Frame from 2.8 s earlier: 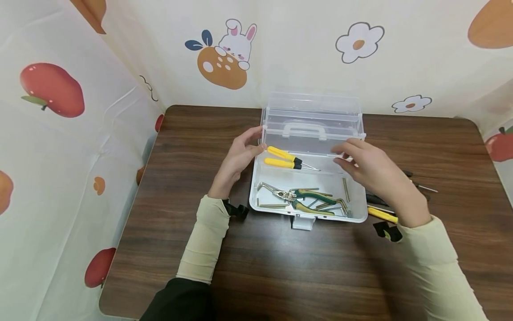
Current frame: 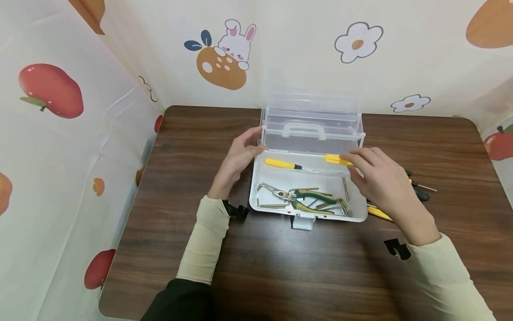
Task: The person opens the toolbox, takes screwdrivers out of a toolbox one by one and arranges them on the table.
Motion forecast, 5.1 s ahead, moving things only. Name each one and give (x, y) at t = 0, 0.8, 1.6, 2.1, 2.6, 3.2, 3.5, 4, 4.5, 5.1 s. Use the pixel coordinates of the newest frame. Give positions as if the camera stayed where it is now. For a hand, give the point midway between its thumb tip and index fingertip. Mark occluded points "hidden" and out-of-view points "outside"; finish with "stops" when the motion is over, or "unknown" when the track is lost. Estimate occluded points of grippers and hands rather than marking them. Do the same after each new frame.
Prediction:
yellow-handled screwdriver: (345, 161) (386, 184) (386, 205) (386, 209) stops
yellow-handled screwdriver: (289, 165) (289, 165) (289, 165) (289, 165) (289, 165) (289, 165) (289, 165) (289, 165) (276, 163) (280, 161)
yellow-handled screwdriver: (387, 217) (387, 217) (387, 217) (389, 229) (388, 234) stops
right hand: (349, 165) (389, 186) (390, 207) (389, 211) (393, 205) (369, 181) (337, 168) (294, 162) (275, 163) (280, 163)

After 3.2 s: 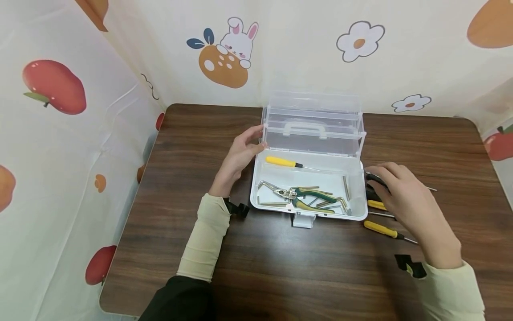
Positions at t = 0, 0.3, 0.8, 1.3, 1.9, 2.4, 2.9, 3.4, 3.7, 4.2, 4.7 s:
yellow-handled screwdriver: (289, 163) (289, 163) (289, 163) (277, 161) (282, 159) (288, 156) (308, 157) (349, 156) (367, 162) (387, 182) (388, 195)
right hand: (370, 179) (338, 166) (295, 160) (276, 161) (281, 161) (288, 157) (311, 158) (350, 157) (366, 164) (385, 184) (385, 198)

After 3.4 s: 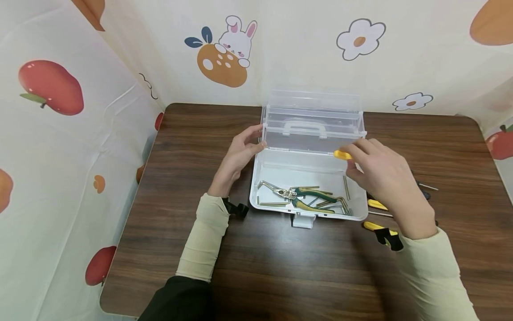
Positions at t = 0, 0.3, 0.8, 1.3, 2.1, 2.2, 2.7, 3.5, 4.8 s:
yellow-handled screwdriver: (349, 157) (368, 162) (388, 183) (389, 196) (387, 198) (402, 198) stops
right hand: (350, 157) (367, 164) (386, 184) (385, 198) (383, 194) (378, 183) (367, 148) (361, 146) (373, 142)

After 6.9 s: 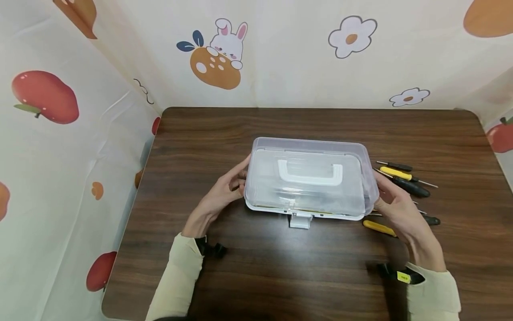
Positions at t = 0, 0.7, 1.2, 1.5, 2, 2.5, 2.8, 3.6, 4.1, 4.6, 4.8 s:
left hand: (248, 171) (249, 178) (248, 169) (261, 165) stops
right hand: (367, 182) (364, 187) (370, 214) (350, 227) (308, 230) (305, 223) (305, 218) (316, 220) (340, 216) (339, 211) (339, 209)

